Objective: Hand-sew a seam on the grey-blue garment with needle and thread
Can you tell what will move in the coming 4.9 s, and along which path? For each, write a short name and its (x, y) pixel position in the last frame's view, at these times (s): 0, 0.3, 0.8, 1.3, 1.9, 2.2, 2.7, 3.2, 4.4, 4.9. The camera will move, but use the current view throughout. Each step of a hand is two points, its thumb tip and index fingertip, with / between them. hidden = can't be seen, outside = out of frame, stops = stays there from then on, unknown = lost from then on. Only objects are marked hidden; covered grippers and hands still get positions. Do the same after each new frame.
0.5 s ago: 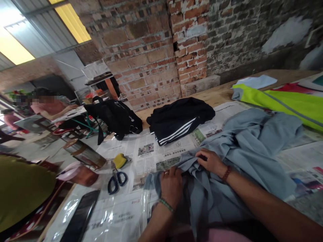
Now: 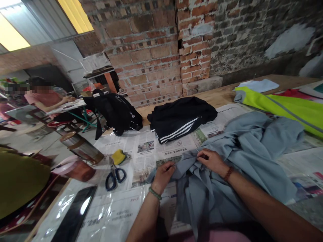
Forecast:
sewing needle with thread: hidden hidden hidden (183, 175) (180, 174) (179, 174) (179, 165) (178, 166) (178, 161) (177, 152)
left hand: (177, 167)/(179, 169) (177, 167)/(177, 171) (177, 168)/(177, 172) (174, 168)/(174, 167) (173, 169)/(175, 167) (175, 171)/(177, 169) (178, 174)/(180, 170) (175, 171)/(179, 170) stops
right hand: (198, 158)/(198, 159) (199, 157)/(197, 155) (239, 152)/(238, 145) (184, 180)/(186, 184) (182, 176)/(181, 179) (183, 176)/(181, 178) (182, 173)/(180, 175) (195, 156)/(191, 150) (177, 158)/(179, 163) (178, 143)/(179, 146)

